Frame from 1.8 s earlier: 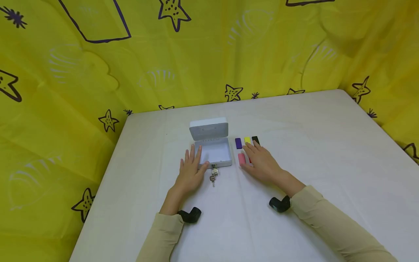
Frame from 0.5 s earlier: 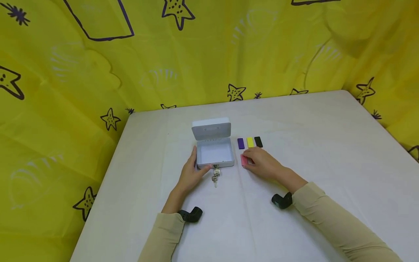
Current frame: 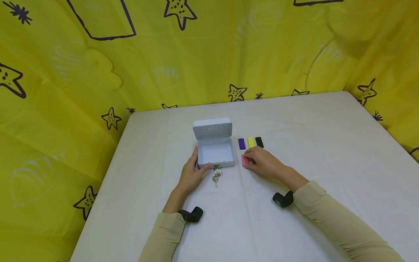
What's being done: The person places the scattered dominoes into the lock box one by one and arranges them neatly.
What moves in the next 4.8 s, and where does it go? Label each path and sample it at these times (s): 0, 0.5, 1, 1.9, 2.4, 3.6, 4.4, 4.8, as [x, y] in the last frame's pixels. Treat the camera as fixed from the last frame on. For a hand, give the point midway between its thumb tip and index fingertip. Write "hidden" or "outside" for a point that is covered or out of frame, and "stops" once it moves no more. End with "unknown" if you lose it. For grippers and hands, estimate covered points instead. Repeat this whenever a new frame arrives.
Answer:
pink domino: [245, 161] [243, 155] [239, 152] [221, 152] [215, 153] [206, 155] [202, 156] [202, 156]
right hand: [247, 163] [246, 157] [242, 154] [224, 154] [217, 154] [208, 157] [204, 158] [204, 158]

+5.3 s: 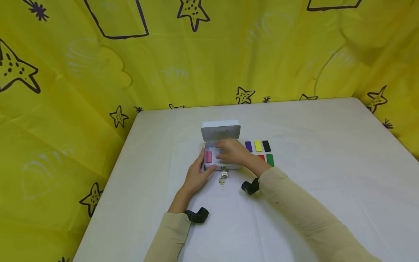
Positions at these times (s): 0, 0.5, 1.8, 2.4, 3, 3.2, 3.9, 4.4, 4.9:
red domino: [262, 158] [262, 158] [262, 158] [262, 160] [262, 161] [262, 161] [261, 157] [258, 154] [249, 152]
right hand: [218, 153] [231, 152] [261, 158] [264, 162] [264, 163] [264, 163] [263, 160] [260, 156] [251, 154]

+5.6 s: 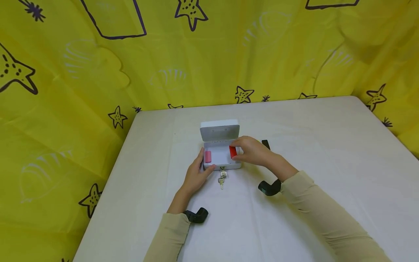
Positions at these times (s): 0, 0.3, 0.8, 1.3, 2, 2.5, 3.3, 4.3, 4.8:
red domino: [233, 152] [227, 153] [220, 154] [218, 155] [215, 156] stops
right hand: [234, 154] [229, 155] [221, 157] [218, 159] [215, 159] [214, 159] [216, 159] [233, 151] [244, 151]

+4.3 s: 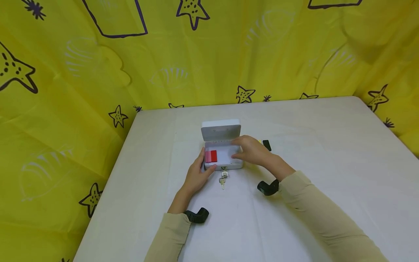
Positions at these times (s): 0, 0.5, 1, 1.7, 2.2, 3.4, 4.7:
green domino: [270, 159] [270, 159] [270, 159] [270, 159] [270, 159] [271, 159] [260, 150]
right hand: [234, 151] [245, 152] [253, 156] [264, 158] [269, 160] [274, 161] [263, 152]

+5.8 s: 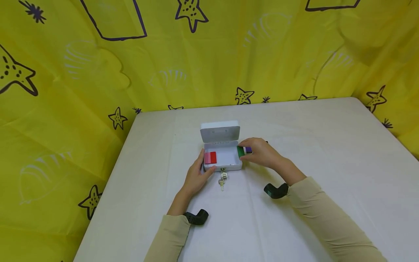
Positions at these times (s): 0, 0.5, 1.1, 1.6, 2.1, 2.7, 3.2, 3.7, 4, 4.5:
green domino: [240, 151] [233, 154] [228, 155] [224, 156] [222, 156] stops
right hand: [243, 153] [235, 155] [228, 156] [224, 158] [222, 159] [220, 159] [219, 159] [219, 158] [223, 156] [231, 153]

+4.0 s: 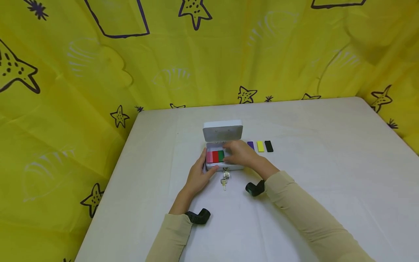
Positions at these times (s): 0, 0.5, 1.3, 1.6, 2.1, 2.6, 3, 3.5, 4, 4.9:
right hand: [225, 155] [233, 152] [244, 149] [247, 148] [249, 149] [251, 149] stops

